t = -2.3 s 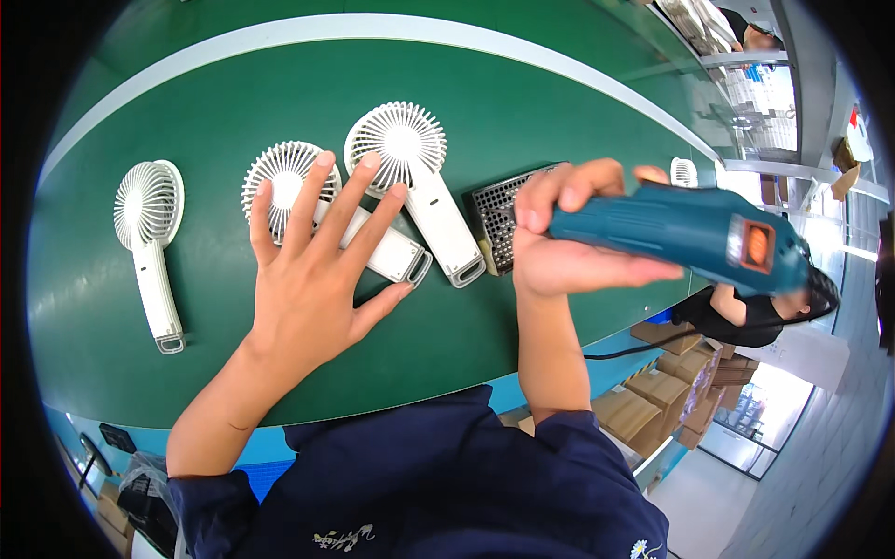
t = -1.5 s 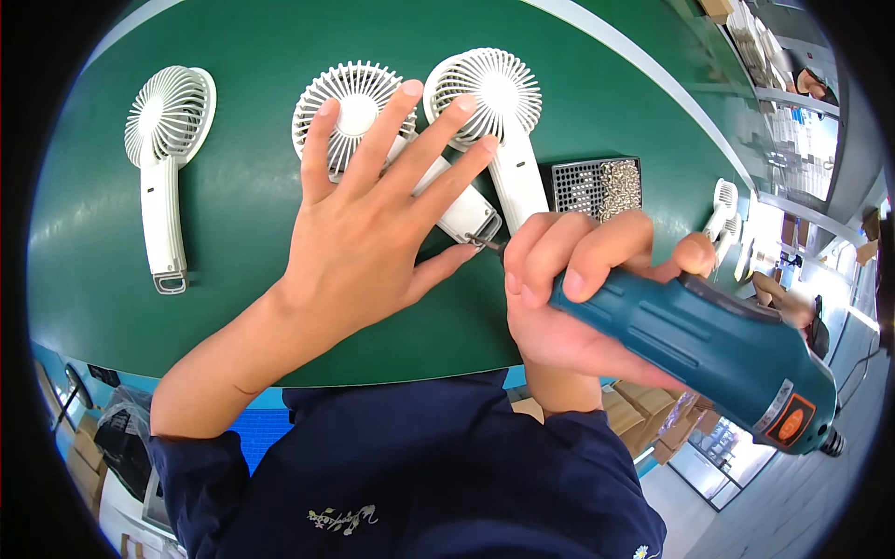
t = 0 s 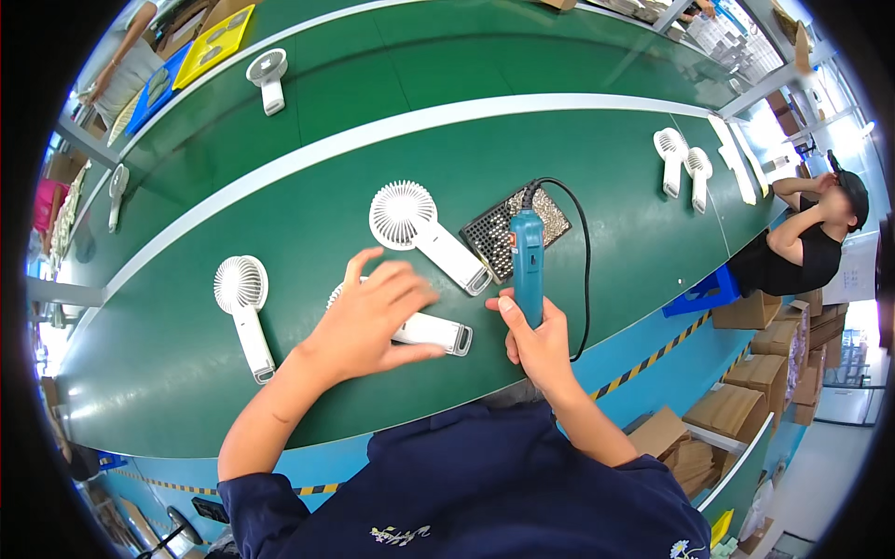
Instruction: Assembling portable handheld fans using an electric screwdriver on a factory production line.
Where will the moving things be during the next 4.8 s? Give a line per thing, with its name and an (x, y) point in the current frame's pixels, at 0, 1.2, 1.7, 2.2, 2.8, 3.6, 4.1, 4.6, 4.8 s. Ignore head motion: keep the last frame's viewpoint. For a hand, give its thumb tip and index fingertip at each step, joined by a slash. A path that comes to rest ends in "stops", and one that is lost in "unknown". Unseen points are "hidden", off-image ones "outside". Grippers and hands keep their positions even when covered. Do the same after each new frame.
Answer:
teal electric screwdriver: (527, 277) (514, 312) (514, 313) (661, 222) (686, 221) (705, 271) stops
white handheld fan: (396, 321) (400, 340) (408, 304) (607, 158) (648, 135) hidden hidden hidden hidden
white handheld fan: (425, 235) (438, 295) (458, 273) (646, 175) (674, 171) hidden hidden hidden hidden
white handheld fan: (268, 78) (268, 78) (268, 78) (268, 78) (268, 78) (342, 41) (174, 143) (196, 101) (211, 111)
white handheld fan: (116, 193) (116, 193) (116, 193) (116, 193) (116, 193) (116, 193) (141, 138) (105, 139) (92, 115)
left hand: (430, 335)/(435, 291) (418, 369)/(431, 327) (422, 345)/(448, 320) (602, 187)/(625, 181) (661, 191)/(663, 162) (337, 77)/(326, 77) (181, 171)/(156, 181) (217, 116)/(208, 125) (224, 134)/(268, 136)
right hand: (500, 307)/(498, 301) (489, 349)/(484, 339) (485, 352)/(473, 338) (648, 217)/(638, 216) (676, 211)/(668, 212) (706, 262)/(697, 248) unknown

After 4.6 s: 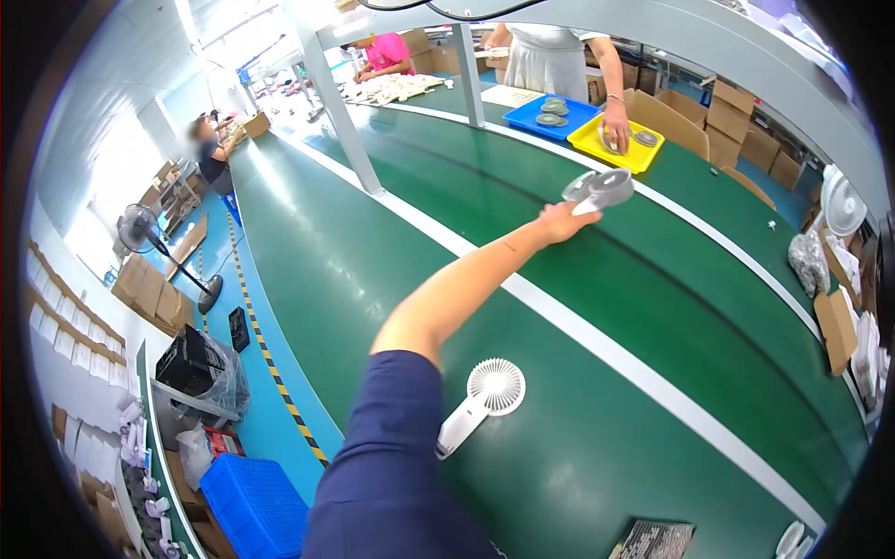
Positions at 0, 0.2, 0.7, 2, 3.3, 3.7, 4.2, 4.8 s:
white handheld fan: (601, 194) (635, 274) (583, 461) stops
white handheld fan: (578, 191) (743, 427) (637, 514) (599, 472) (618, 476) stops
left hand: (598, 218)/(580, 207) (615, 279)/(633, 319) (553, 478)/(580, 482) (576, 535)/(619, 502) (597, 535)/(636, 502) stops

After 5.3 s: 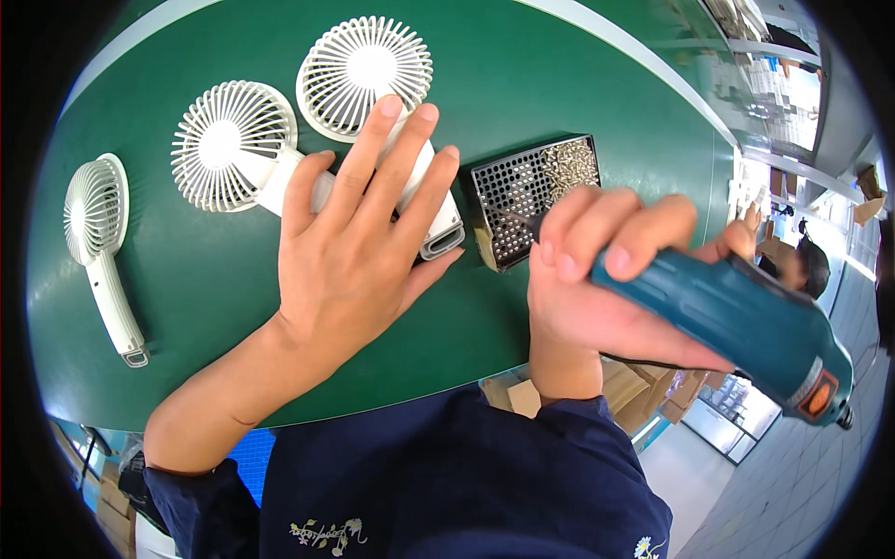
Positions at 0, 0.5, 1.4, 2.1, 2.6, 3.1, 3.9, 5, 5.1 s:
teal electric screwdriver: (706, 310) (707, 267) (707, 353) (690, 353) (725, 256) (719, 241) (723, 343) (685, 280) (691, 305)
white handheld fan: (268, 173) (268, 173) (268, 173) (268, 173) (268, 173) (268, 173) (293, 161) stops
right hand: (737, 378)/(766, 220) (723, 337)/(718, 161) (730, 422)/(778, 280) (710, 418)/(735, 278) (733, 323)/(740, 178) (726, 306)/(716, 159) (752, 412)/(799, 253) (708, 369)/(692, 137) (726, 377)/(742, 175)

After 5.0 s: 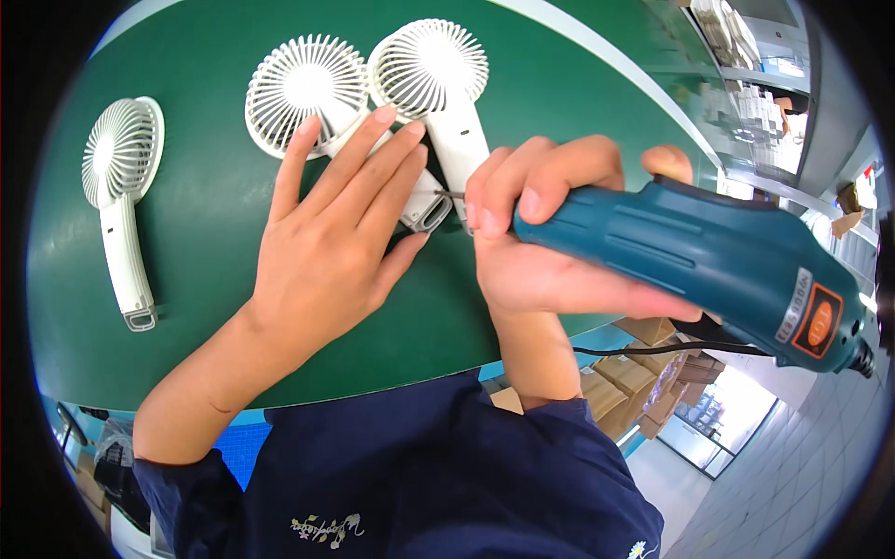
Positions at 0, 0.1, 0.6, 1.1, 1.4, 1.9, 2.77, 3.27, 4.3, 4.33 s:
teal electric screwdriver: (678, 252) (683, 275) (697, 249) (690, 250) (687, 251) (693, 295) (646, 318) (549, 239) (471, 256) (460, 254)
white handheld fan: (345, 134) (341, 138) (338, 138) (338, 137) (341, 136) (345, 135) (345, 131) (339, 222) (330, 255) (330, 256)
left hand: (399, 234)/(409, 161) (394, 236)/(404, 163) (382, 231)/(399, 154) (377, 231)/(398, 151) unknown
right hand: (698, 332)/(684, 147) (713, 340)/(718, 175) (712, 313)/(703, 175) (697, 311)/(676, 169) (685, 325)/(665, 177) (714, 363)/(729, 214) (638, 352)/(638, 213) (485, 270)/(486, 255) (418, 302)/(426, 305) (414, 301)/(421, 302)

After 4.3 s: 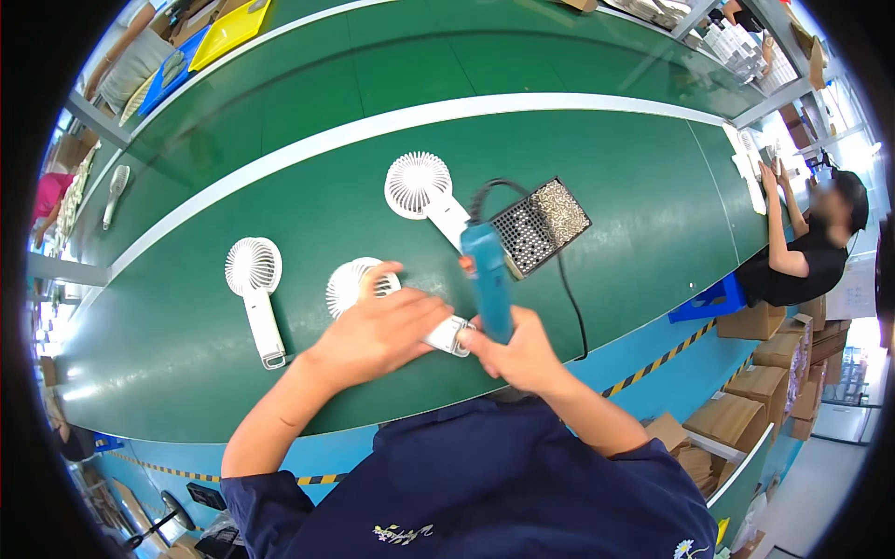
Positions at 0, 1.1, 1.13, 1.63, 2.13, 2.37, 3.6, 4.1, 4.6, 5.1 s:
teal electric screwdriver: (491, 291) (518, 269) (519, 266) (481, 261) (454, 310) (466, 310) (698, 214) (732, 210) (665, 280) (666, 297)
white handheld fan: (256, 292) (256, 292) (256, 292) (256, 292) (256, 292) (256, 292) (256, 292) (256, 292) (218, 150) (188, 153)
white handheld fan: (399, 307) (332, 307) (332, 307) (332, 307) (374, 334) (376, 342) (712, 169) (715, 148) stops
white handheld fan: (436, 204) (420, 256) (420, 256) (402, 266) (396, 295) (409, 292) (723, 192) hidden hidden hidden
white handheld fan: (116, 193) (116, 193) (116, 193) (116, 193) (116, 193) (116, 193) (116, 193) (116, 193) (116, 193) (152, 142)
left hand: (424, 341)/(442, 307) (440, 299)/(460, 266) (439, 298)/(459, 265) (415, 333)/(430, 246) (348, 334)/(295, 296) (354, 396)/(339, 370) (625, 242)/(620, 237) (297, 328)/(239, 317) (222, 175)/(201, 173) (196, 168)/(179, 169)
right hand: (465, 331)/(476, 334) (487, 306)/(492, 313) (487, 303)/(492, 310) (459, 295)/(459, 298) (439, 359)/(435, 346) (445, 356)/(437, 345) (697, 195)/(688, 190) (727, 192)/(716, 198) (647, 265)/(634, 269) (646, 290)/(635, 280)

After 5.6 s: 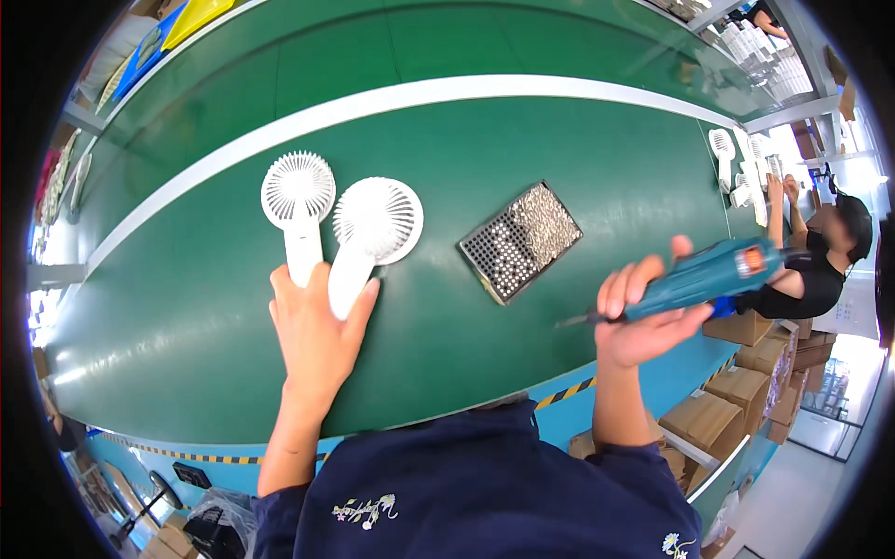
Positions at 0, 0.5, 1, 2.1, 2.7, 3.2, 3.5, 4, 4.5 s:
teal electric screwdriver: (685, 282) (664, 204) (663, 214) (644, 210) (638, 275) (623, 274) (618, 278) (657, 219) (648, 215)
white handheld fan: (366, 243) (404, 269) (404, 277) (415, 248) (422, 233) stops
white handheld fan: (301, 217) (333, 243) (333, 283) (348, 265) stops
left hand: (366, 291)/(332, 276) (389, 355)/(392, 270) (437, 386)/(441, 317) (469, 315)/(449, 254) (473, 305)/(456, 244) (471, 305)/(457, 246) unknown
right hand: (708, 304)/(675, 237) (708, 250)/(661, 147) (714, 257)/(665, 156) (706, 260)/(620, 132) (714, 322)/(640, 199) (677, 331)/(607, 205) (677, 329)/(602, 209) (716, 267)/(642, 144) (705, 273)/(620, 146)

